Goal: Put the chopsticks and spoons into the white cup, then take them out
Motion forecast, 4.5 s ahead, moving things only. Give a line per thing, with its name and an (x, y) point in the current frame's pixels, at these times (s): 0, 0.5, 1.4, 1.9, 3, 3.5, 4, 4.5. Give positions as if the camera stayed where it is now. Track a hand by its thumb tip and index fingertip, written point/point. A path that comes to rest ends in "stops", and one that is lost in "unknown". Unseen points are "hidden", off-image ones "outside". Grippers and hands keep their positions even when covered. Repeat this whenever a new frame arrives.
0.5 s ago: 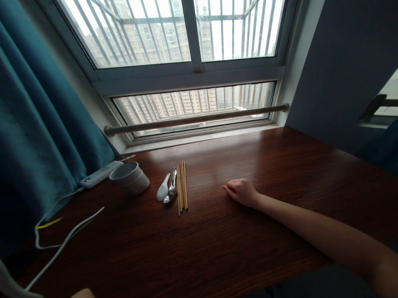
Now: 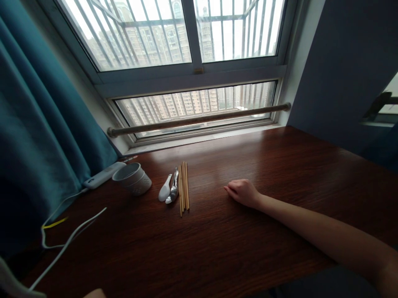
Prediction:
right hand: (227, 188)/(235, 193) (226, 204)/(222, 205) (227, 255)/(209, 243) (227, 259)/(210, 246) (227, 258)/(219, 244) stops

